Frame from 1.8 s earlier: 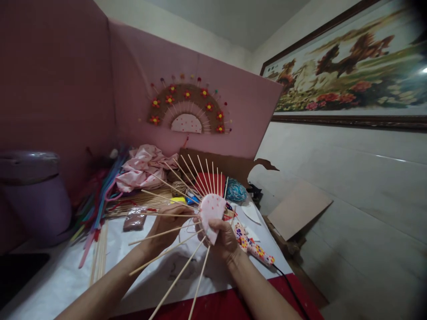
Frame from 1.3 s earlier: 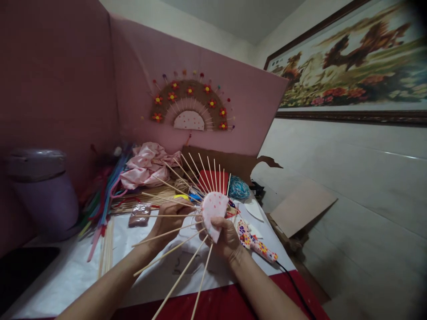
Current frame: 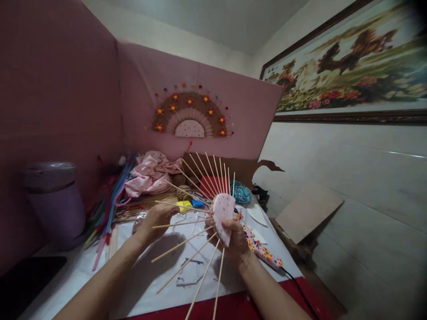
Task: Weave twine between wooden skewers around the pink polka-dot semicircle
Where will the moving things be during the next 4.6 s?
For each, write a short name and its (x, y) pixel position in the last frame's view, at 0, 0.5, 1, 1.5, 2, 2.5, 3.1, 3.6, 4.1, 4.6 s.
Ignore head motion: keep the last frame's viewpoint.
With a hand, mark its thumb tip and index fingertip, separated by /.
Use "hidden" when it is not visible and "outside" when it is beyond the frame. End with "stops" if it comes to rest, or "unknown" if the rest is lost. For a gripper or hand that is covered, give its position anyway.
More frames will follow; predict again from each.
pink polka-dot semicircle with wooden skewers: (223, 214) (220, 217) (215, 221) (215, 221) (216, 222) (215, 221) (215, 224) (213, 224) (213, 222) (217, 220)
brown jute twine: (190, 210) (204, 214) (200, 218) (202, 219) (202, 219) (201, 218) (199, 220) (197, 218) (193, 213) (182, 201)
left hand: (176, 210)/(181, 215) (198, 213)/(201, 205) (204, 216)/(203, 220) (204, 219)/(204, 220) (204, 218)/(204, 221) (204, 224)/(209, 219) (201, 223)/(202, 222) (198, 220)/(200, 221) (185, 207)/(190, 210) (161, 195)/(167, 193)
right hand: (222, 223)/(214, 218) (220, 225)/(212, 219) (217, 231)/(207, 223) (217, 229)/(207, 223) (217, 231)/(205, 222) (213, 220)/(205, 220) (212, 222)/(206, 221) (212, 222)/(202, 221) (212, 223)/(204, 219) (214, 218)/(208, 214)

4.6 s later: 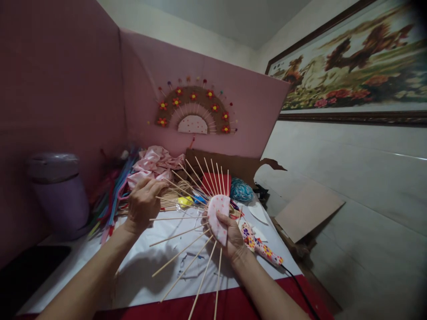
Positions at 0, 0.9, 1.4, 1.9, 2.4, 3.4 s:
pink polka-dot semicircle with wooden skewers: (218, 216) (218, 220) (209, 231) (212, 227) stops
brown jute twine: (184, 196) (183, 198) (187, 204) (190, 210) (199, 215) (193, 206)
right hand: (216, 214)/(210, 210) (217, 220)/(208, 215) (210, 235)/(197, 232) (214, 229)/(202, 225) (214, 225)/(202, 219) (213, 228)/(202, 226)

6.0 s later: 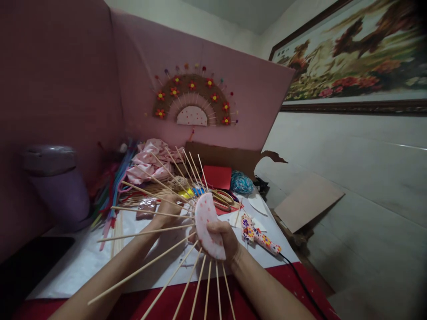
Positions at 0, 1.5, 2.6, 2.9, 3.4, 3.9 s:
pink polka-dot semicircle with wooden skewers: (208, 224) (209, 218) (201, 184) (187, 189) (183, 195) (172, 200)
brown jute twine: (187, 205) (194, 204) hidden hidden (200, 202) (191, 209)
left hand: (187, 207)/(189, 203) (200, 203)/(200, 203) (189, 179)/(191, 174) (192, 186)/(192, 180) (186, 187)/(189, 184) (175, 192)/(177, 189)
right hand: (209, 227)/(196, 225) (210, 218)/(199, 216) (218, 194)/(217, 194) (200, 213)/(202, 208) (203, 209)/(200, 210) (194, 213)/(191, 223)

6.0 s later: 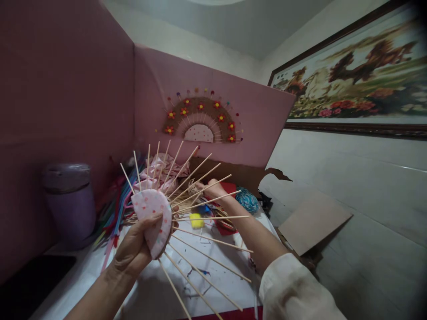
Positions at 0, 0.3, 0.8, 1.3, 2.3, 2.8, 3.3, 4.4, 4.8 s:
brown jute twine: (200, 189) (218, 176) (226, 158) (215, 203) (198, 188) (197, 189) hidden (190, 193) (193, 191)
right hand: (197, 182)/(202, 188) (221, 161)/(223, 170) (243, 122)/(230, 139) (240, 203)/(237, 204) (200, 186)/(202, 186) (196, 190)/(197, 189) unknown

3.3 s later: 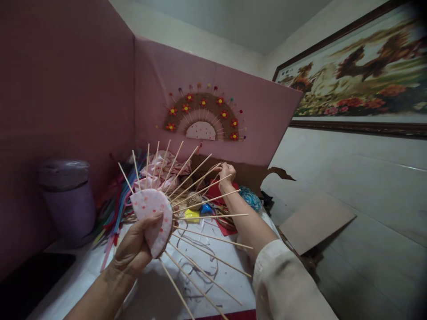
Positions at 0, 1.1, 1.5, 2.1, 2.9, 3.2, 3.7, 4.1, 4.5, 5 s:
pink polka-dot semicircle with wooden skewers: (155, 219) (155, 219) (154, 218) (153, 218) (154, 218) (159, 221) (169, 231) (174, 236) (166, 228) (158, 222)
brown jute twine: hidden (191, 192) (195, 189) (194, 194) (194, 204) (184, 230) (192, 251) (197, 255) (205, 244) (209, 237)
left hand: (160, 217)/(160, 205) (160, 218)/(159, 207) (159, 218)/(159, 207) (159, 218)/(160, 205) (161, 217)/(159, 206) (167, 222)/(165, 213) (176, 228)/(179, 221) (183, 238)/(186, 227) (175, 230)/(175, 217) (168, 225)/(168, 214)

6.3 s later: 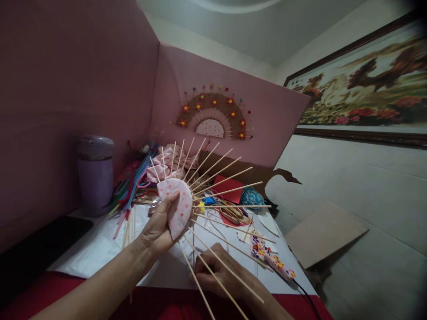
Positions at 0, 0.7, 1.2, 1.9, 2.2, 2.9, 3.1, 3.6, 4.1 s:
pink polka-dot semicircle with wooden skewers: (177, 204) (176, 205) (172, 200) (162, 195) (159, 195) (176, 201) (179, 203) (185, 204) (186, 205)
brown jute twine: (193, 242) (191, 236) (195, 227) (209, 219) (208, 216) (191, 243) (188, 254) (202, 232) (206, 239)
left hand: (180, 196)/(185, 193) (180, 196)/(184, 195) (175, 192)/(178, 190) (167, 188)/(165, 184) (164, 187)/(163, 184) (175, 193)/(183, 190) (177, 195)/(185, 192) (185, 198)/(189, 198) (197, 210)/(197, 208)
right hand: (194, 280)/(201, 285) (202, 241)/(195, 241) (205, 238)/(202, 249) (242, 220)/(243, 230) (245, 222)/(239, 234) (192, 278)/(193, 286) (187, 291)/(189, 299) (203, 241)/(198, 231) (210, 240)/(204, 233)

